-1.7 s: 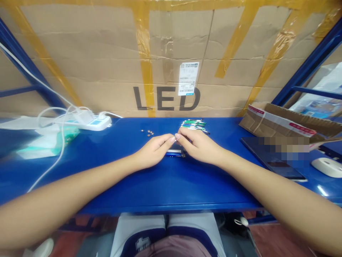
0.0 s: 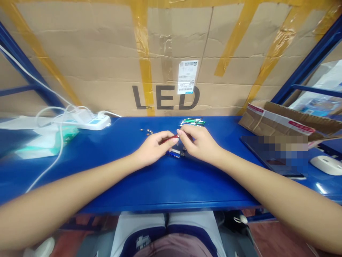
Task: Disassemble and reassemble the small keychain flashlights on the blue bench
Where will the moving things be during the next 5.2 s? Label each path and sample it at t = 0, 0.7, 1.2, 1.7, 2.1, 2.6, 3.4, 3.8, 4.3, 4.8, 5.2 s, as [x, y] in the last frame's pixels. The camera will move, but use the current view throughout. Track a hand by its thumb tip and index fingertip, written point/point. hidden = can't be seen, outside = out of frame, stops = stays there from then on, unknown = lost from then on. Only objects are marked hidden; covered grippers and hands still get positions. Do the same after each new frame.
red keychain flashlight: [171, 138] [158, 133] [143, 130] [142, 131] [150, 131] [169, 142] [174, 145] [173, 145] [173, 146] stops
left hand: [179, 138]/[174, 145] [163, 121]/[164, 133] [149, 130]/[144, 133] [144, 134]/[142, 132] [150, 125]/[152, 131] [165, 138]/[172, 136] [178, 157]/[182, 143] [173, 154]/[181, 145] [175, 155]/[182, 145] [143, 123]/[147, 123] [144, 128]/[147, 127]
right hand: [179, 132]/[188, 142] [176, 133]/[179, 141] [171, 155]/[171, 160] [171, 154]/[172, 160] [178, 133]/[182, 142] [181, 133]/[188, 141] [184, 138]/[188, 144] [182, 143]/[184, 146] [182, 144]/[185, 147] [194, 127]/[193, 129] [195, 127]/[195, 128]

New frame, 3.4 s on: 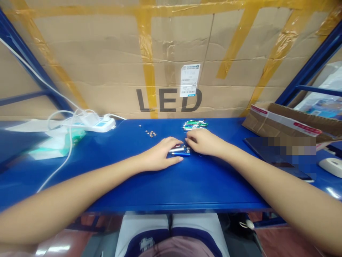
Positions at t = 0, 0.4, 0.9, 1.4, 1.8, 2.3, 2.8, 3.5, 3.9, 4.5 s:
silver keychain flashlight: hidden hidden hidden hidden hidden hidden [189, 132] [176, 134] [173, 139] [170, 142]
silver carabiner clip: hidden hidden hidden hidden hidden hidden hidden [191, 136] [185, 140] [179, 139]
left hand: [181, 159]/[185, 145] [176, 155]/[185, 146] [178, 156]/[185, 146] [147, 125]/[151, 125] [148, 130]/[151, 129] [151, 129]/[152, 129] [163, 135]/[165, 134] [177, 142]/[175, 126] [176, 139]/[179, 142] [178, 144]/[177, 141]
right hand: [187, 140]/[191, 145] [185, 144]/[187, 148] [186, 145]/[188, 149] [196, 129]/[196, 131] [198, 129]/[198, 130] [196, 132]/[195, 129] [195, 134]/[195, 131] [182, 135]/[179, 133] [179, 142]/[174, 137] [179, 138]/[186, 146]

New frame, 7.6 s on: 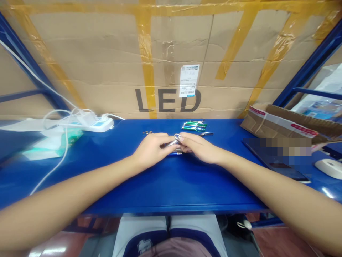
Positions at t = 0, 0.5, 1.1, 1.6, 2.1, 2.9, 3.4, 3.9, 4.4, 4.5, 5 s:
silver keychain flashlight: [171, 144] [174, 144] [174, 142] [169, 144] [171, 144] [164, 136] [165, 140] [168, 140] [175, 142] stops
silver carabiner clip: [178, 137] [179, 135] [178, 136] [177, 137] [177, 139] [192, 131] [193, 136] hidden hidden hidden hidden
left hand: [178, 146]/[179, 144] [178, 145]/[178, 144] [178, 138]/[175, 148] [174, 133]/[171, 145] [175, 134]/[172, 147] [171, 134]/[172, 136] [173, 139]/[173, 139] [175, 140]/[175, 135] [179, 145]/[180, 144] [178, 145]/[181, 148] [179, 145]/[182, 149]
right hand: [178, 137]/[181, 146] [179, 136]/[188, 145] [179, 137]/[184, 146] [177, 143]/[181, 147] [178, 146]/[182, 147] [193, 129]/[197, 138] [191, 137]/[200, 144] [186, 131]/[191, 137] [181, 135]/[186, 142] stops

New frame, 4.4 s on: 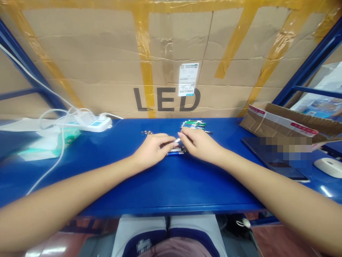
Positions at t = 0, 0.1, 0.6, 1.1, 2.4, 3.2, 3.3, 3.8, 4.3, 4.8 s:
blue keychain flashlight: [175, 153] [175, 153] [176, 156] stops
silver keychain flashlight: [174, 142] [175, 143] [176, 144] [177, 153] [172, 145] [148, 133] [148, 133] [161, 135] [173, 144] [176, 147]
left hand: [178, 144]/[179, 144] [177, 145]/[180, 147] [178, 145]/[181, 149] [188, 155]/[180, 155] [178, 135]/[179, 148] [150, 133]/[147, 135] [150, 133]/[146, 134] [162, 134]/[165, 135] [177, 150]/[178, 141] [177, 161]/[181, 143]
right hand: [180, 135]/[185, 142] [179, 136]/[185, 143] [180, 136]/[187, 143] [180, 140]/[188, 147] [185, 127]/[188, 137] [186, 128]/[191, 137] [186, 128]/[191, 136] [186, 134]/[189, 141] [183, 139]/[187, 144] [183, 143]/[182, 144]

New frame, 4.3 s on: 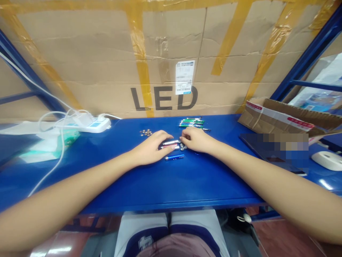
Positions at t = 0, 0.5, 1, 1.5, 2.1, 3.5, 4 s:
black keychain flashlight: [205, 129] [205, 129] [205, 129] [205, 129] [199, 129] [197, 130] [189, 126]
left hand: [175, 148]/[175, 139] [175, 159]/[179, 141] [177, 153]/[179, 140] [172, 141]/[177, 134] [177, 148]/[178, 135] [177, 155]/[179, 142] [177, 154]/[179, 142]
right hand: [181, 137]/[185, 142] [181, 141]/[180, 142] [184, 139]/[183, 140] [183, 144]/[178, 145] [199, 130]/[194, 127] [199, 131]/[194, 131] [196, 124]/[196, 130]

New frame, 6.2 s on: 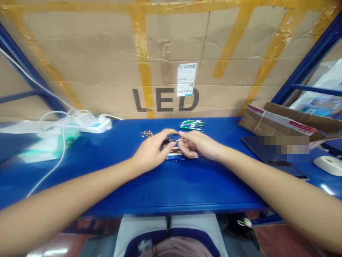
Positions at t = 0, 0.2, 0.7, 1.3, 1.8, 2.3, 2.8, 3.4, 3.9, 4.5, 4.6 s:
black carabiner clip: [177, 136] [177, 139] [177, 143] [178, 142] [177, 139] [181, 129] [187, 134] [190, 135] [191, 138] hidden hidden
left hand: [174, 142]/[177, 134] [172, 141]/[176, 139] [172, 143]/[171, 149] [172, 145]/[168, 151] [172, 141]/[169, 155] [177, 137]/[180, 145] [169, 133]/[173, 140] [168, 134]/[173, 141] [169, 136]/[174, 141] [177, 143]/[177, 141] [177, 143]/[176, 142]
right hand: [176, 131]/[186, 152] [175, 135]/[182, 147] [176, 147]/[184, 150] [176, 145]/[184, 149] [177, 145]/[182, 144] [182, 132]/[183, 136] [191, 133]/[192, 137] [195, 136]/[190, 138] [199, 138]/[193, 139] [176, 135]/[183, 143] [177, 133]/[184, 141]

